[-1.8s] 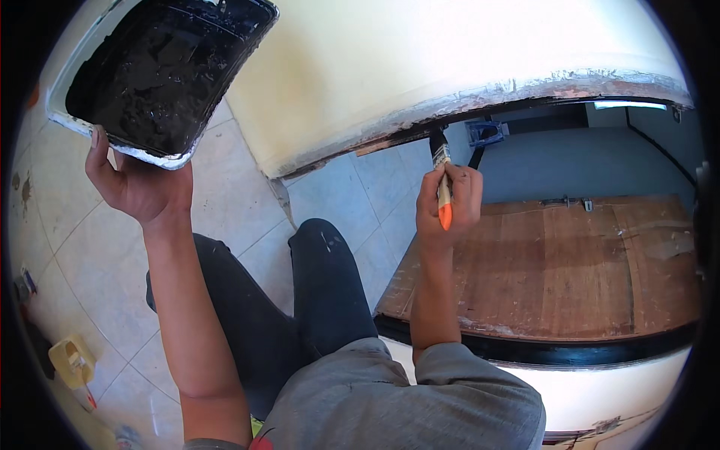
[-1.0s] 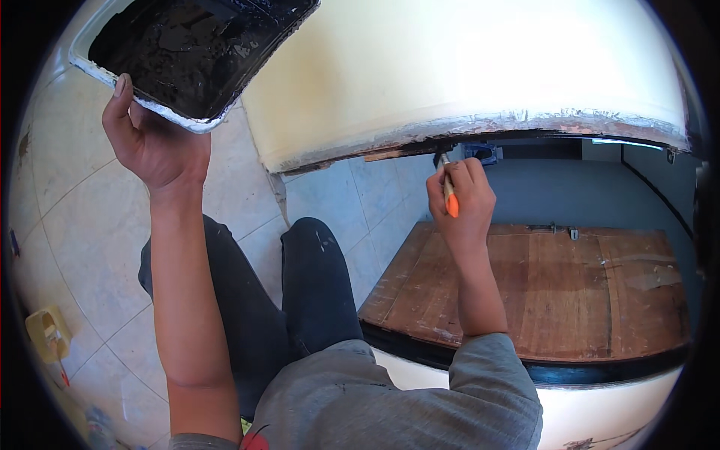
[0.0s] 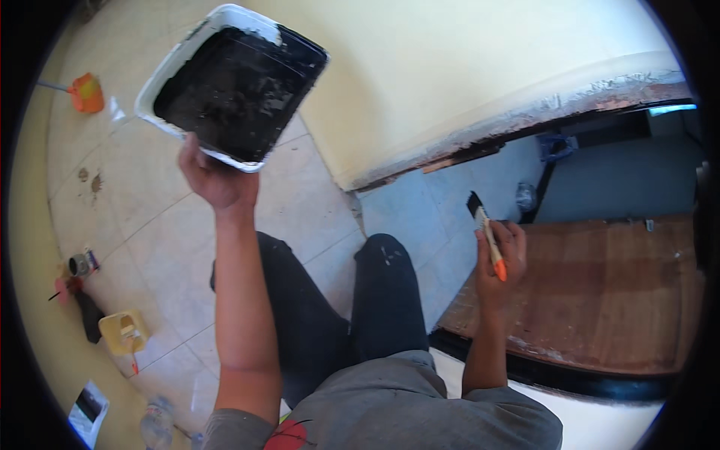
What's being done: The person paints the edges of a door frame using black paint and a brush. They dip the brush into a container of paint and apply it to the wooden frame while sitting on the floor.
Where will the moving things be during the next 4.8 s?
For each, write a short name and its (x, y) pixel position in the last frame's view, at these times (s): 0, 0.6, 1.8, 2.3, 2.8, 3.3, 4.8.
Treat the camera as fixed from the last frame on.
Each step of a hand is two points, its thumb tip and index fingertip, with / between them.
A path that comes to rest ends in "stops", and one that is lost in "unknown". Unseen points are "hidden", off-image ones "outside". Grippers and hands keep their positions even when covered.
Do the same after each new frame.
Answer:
square plastic paint container: (234, 90) (287, 130) (286, 215) (288, 146) (289, 149) (300, 146) (294, 149)
paintbrush with orange-tipped handle: (487, 234) (465, 202) (410, 248) (425, 185) (421, 202) (397, 251) (471, 191)
left hand: (183, 138)/(206, 98) (227, 191)/(260, 132) (248, 281)/(267, 220) (249, 200)/(266, 147) (258, 190)/(266, 143) (264, 181)/(282, 140) (242, 176)/(266, 134)
right hand: (483, 234)/(495, 223) (437, 208)/(466, 176) (435, 245)/(429, 237) (459, 190)/(439, 186) (456, 207)/(446, 204) (396, 271)/(403, 267) (469, 184)/(474, 183)

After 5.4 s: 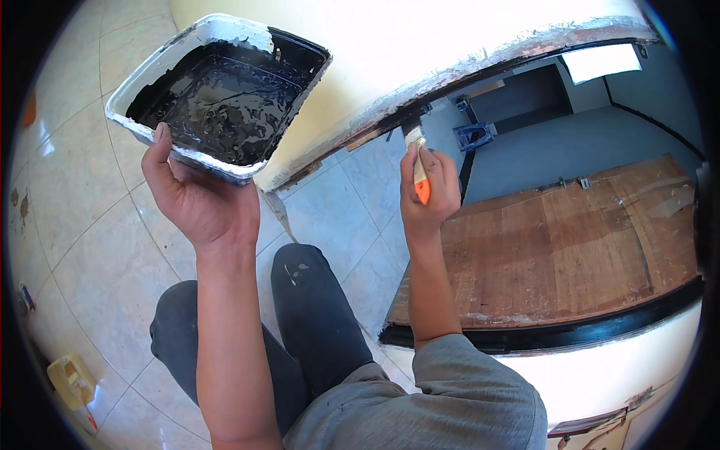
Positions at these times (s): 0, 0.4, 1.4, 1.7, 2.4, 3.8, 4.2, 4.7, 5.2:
paintbrush with orange-tipped handle: (417, 155) (415, 155) (364, 173) (395, 154) (355, 175) (360, 175) (406, 156) (413, 150) (413, 158)
right hand: (407, 150)/(418, 149) (413, 147)/(419, 149) (361, 167)/(366, 171) (393, 144)/(398, 146) (351, 170)/(356, 172) (356, 168)/(360, 174) (406, 147)/(409, 151) (417, 140)/(418, 145) (409, 151)/(412, 156)

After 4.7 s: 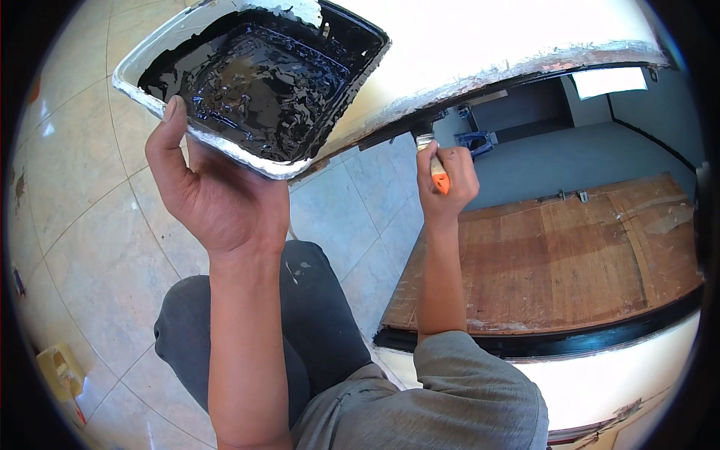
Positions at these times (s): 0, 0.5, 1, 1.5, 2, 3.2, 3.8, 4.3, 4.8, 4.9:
square plastic paint container: (252, 83) (254, 85) (252, 88) (261, 95) (272, 93) (270, 94) (275, 95) (271, 93) (266, 95) (273, 98)
paintbrush with orange-tipped handle: (431, 155) (430, 163) (394, 167) (362, 180) (364, 178) (356, 182) (375, 177) (372, 177) (360, 178) (340, 180)
left hand: (161, 107)/(213, 60) (165, 106)/(215, 60) (158, 113)/(214, 62) (158, 115)/(212, 61) (162, 117)/(225, 59) (150, 122)/(213, 59) (152, 124)/(215, 62) (146, 127)/(209, 61) (138, 131)/(201, 64) (147, 125)/(209, 60)
right hand: (435, 146)/(437, 151) (427, 156)/(430, 161) (388, 159)/(393, 165) (359, 174)/(364, 180) (361, 177)/(367, 181) (352, 178)/(358, 174) (369, 175)/(374, 172) (370, 175)/(375, 174) (357, 175)/(360, 175) (339, 181)/(342, 179)

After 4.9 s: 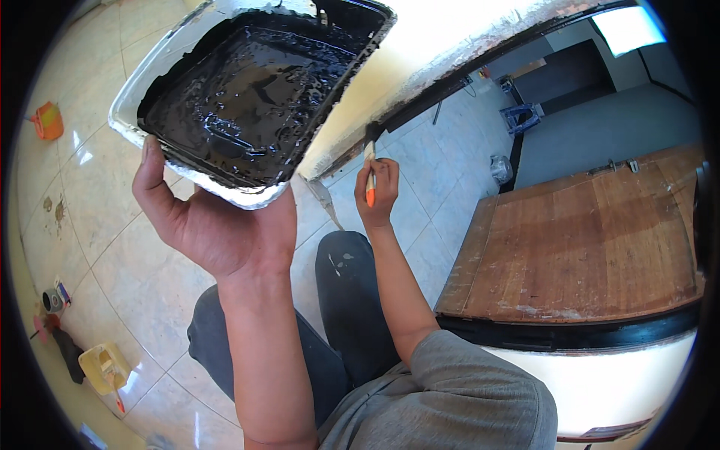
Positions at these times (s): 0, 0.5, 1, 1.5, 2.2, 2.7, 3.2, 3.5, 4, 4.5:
square plastic paint container: (248, 97) (243, 98) (247, 101) (244, 101) (254, 93) (240, 81) (197, 97) (192, 87) (189, 90) (196, 88)
paintbrush with orange-tipped handle: (370, 164) (378, 162) (367, 169) (402, 159) (377, 168) (396, 166) (385, 171) (384, 173) (363, 172) (370, 175)
left hand: (134, 151)/(182, 80) (130, 156)/(179, 84) (136, 155)/(177, 82) (129, 156)/(174, 84) (139, 151)/(180, 88) (133, 157)/(181, 87) (139, 152)/(175, 99) (138, 152)/(169, 98) (139, 150)/(167, 98) (144, 146)/(175, 96)
right hand: (369, 166)/(372, 164) (376, 157)/(377, 161) (367, 168)/(368, 167) (403, 151)/(404, 152) (373, 167)/(378, 164) (404, 163)/(399, 168) (387, 166)/(383, 170) (384, 164)/(381, 169) (368, 164)/(366, 166) (373, 166)/(368, 170)

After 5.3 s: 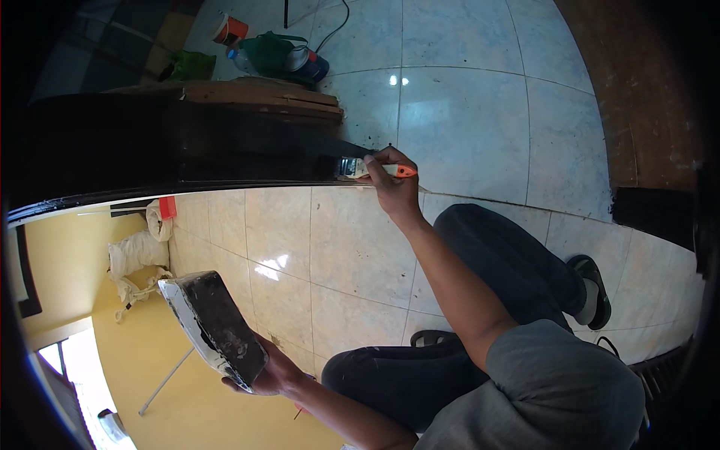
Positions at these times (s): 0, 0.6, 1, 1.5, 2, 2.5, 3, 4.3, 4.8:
square plastic paint container: (214, 328) (217, 325) (213, 321) (208, 323) (209, 319) (209, 333) (216, 334) (298, 308) (292, 292)
paintbrush with orange-tipped handle: (371, 170) (381, 152) (447, 116) (448, 101) (460, 119) (615, 171) (617, 141) (301, 286) (298, 226)
left hand: (222, 379)/(215, 336) (227, 379)/(213, 344) (232, 368)/(213, 331) (227, 365)/(212, 325) (222, 371)/(217, 321) (217, 400)/(204, 352) (218, 395)/(212, 353) (285, 342)/(294, 312) (272, 338)/(278, 306)
right hand: (368, 156)/(369, 167) (385, 136)/(388, 147) (464, 97)/(455, 110) (473, 79)/(464, 94) (492, 96)/(478, 114) (658, 154)/(633, 158) (657, 121)/(631, 114) (295, 298)/(301, 281) (609, 230)/(611, 210)

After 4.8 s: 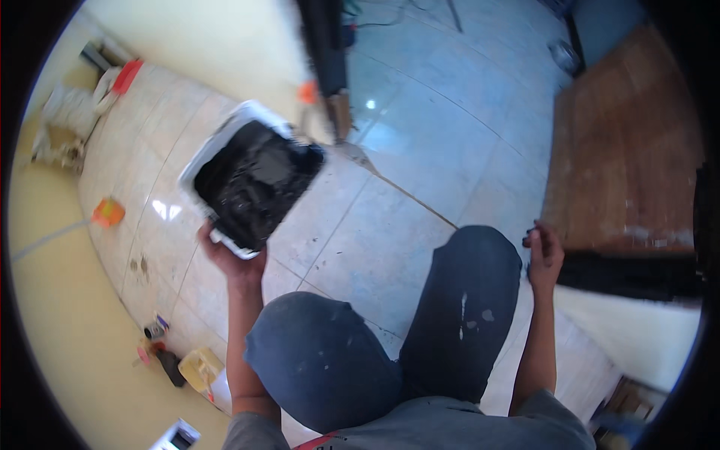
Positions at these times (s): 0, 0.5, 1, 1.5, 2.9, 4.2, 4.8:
square plastic paint container: (253, 178) (155, 139) (80, 69) (130, 19) (198, 133) (318, 213) (358, 204)
paintbrush with orange-tipped handle: (305, 118) (163, 59) outside hidden (205, 56) (362, 150) (417, 175)
left hand: (203, 219)/(227, 188) (126, 184)/(139, 154) unknown
right hand: (532, 233)/(535, 223) (500, 388)/(504, 406) (499, 390)/(498, 406) (499, 380)/(498, 396) (502, 382)/(501, 396) (518, 218)/(537, 190) (406, 177)/(414, 176)

